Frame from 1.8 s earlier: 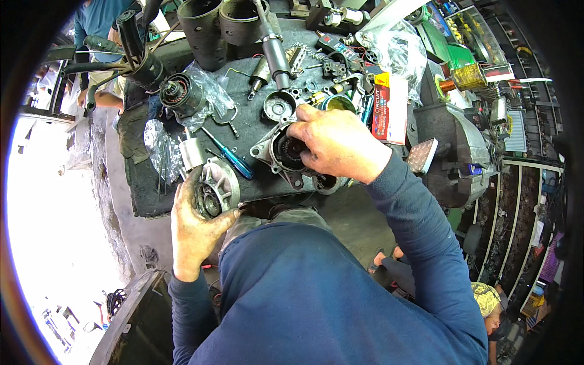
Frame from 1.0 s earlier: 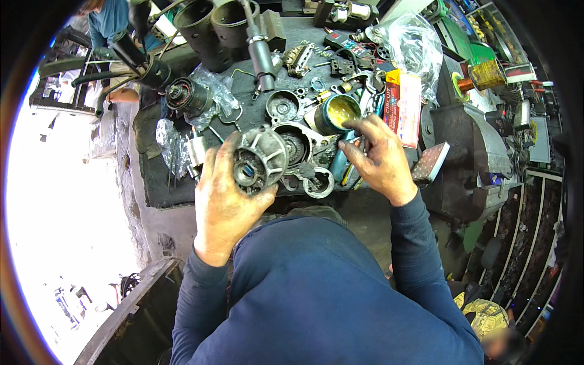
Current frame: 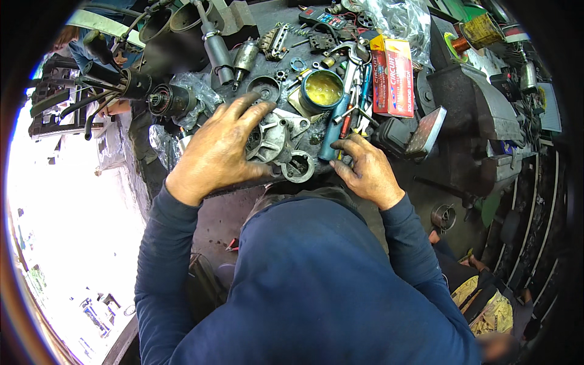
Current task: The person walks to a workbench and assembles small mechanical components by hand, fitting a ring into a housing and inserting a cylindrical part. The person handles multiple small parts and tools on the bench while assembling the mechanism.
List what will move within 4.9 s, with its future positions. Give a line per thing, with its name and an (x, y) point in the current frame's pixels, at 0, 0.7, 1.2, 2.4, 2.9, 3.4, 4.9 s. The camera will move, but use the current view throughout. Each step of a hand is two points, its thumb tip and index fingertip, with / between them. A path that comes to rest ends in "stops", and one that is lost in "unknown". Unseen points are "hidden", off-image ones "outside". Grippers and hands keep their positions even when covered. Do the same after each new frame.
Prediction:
small metal ring: hidden hidden (227, 165) hidden (271, 187) (293, 107) hidden
left hand: (255, 165)/(268, 103) (259, 170)/(260, 105) (215, 214)/(205, 199) (197, 202)/(187, 197) (210, 196)/(200, 185) (267, 164)/(269, 94) (269, 164)/(272, 104)
right hand: (334, 164)/(336, 148) (338, 165)/(342, 147) (388, 172)/(370, 175) (214, 176)/(216, 172) (249, 200)/(242, 155) (293, 114)/(291, 101) (294, 129)/(294, 119)

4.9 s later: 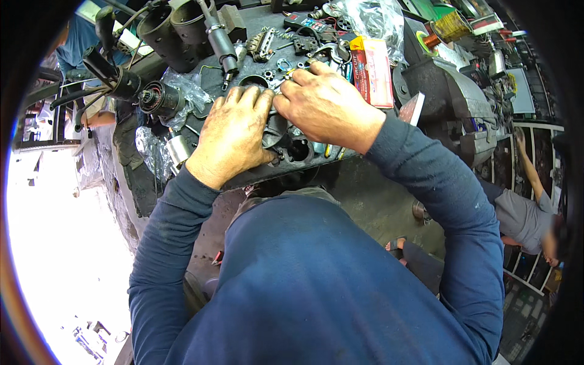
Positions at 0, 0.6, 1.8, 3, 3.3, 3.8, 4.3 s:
left hand: (264, 152)/(268, 92) (258, 145)/(260, 92) (257, 147)/(260, 88) (260, 146)/(264, 87) (258, 147)/(262, 88) (259, 147)/(259, 89) (252, 139)/(268, 93)
right hand: (291, 114)/(289, 105) (282, 106)/(279, 97) (281, 105)/(279, 97) (286, 106)/(282, 97) (286, 108)/(280, 98) (281, 108)/(277, 100) (289, 114)/(291, 106)

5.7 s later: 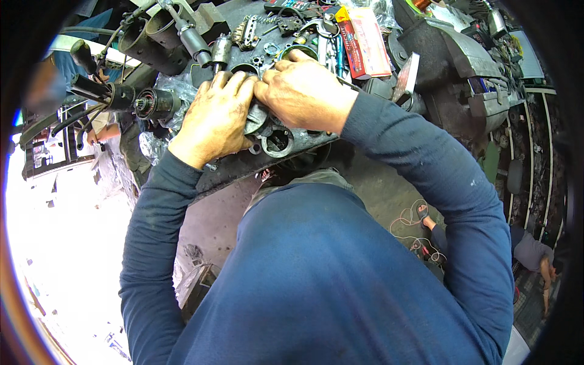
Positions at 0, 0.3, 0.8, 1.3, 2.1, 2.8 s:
right hand: (273, 103)/(269, 91) (273, 103)/(271, 94) (269, 103)/(265, 90) (278, 104)/(273, 89) (271, 107)/(266, 94) (269, 114)/(276, 105)

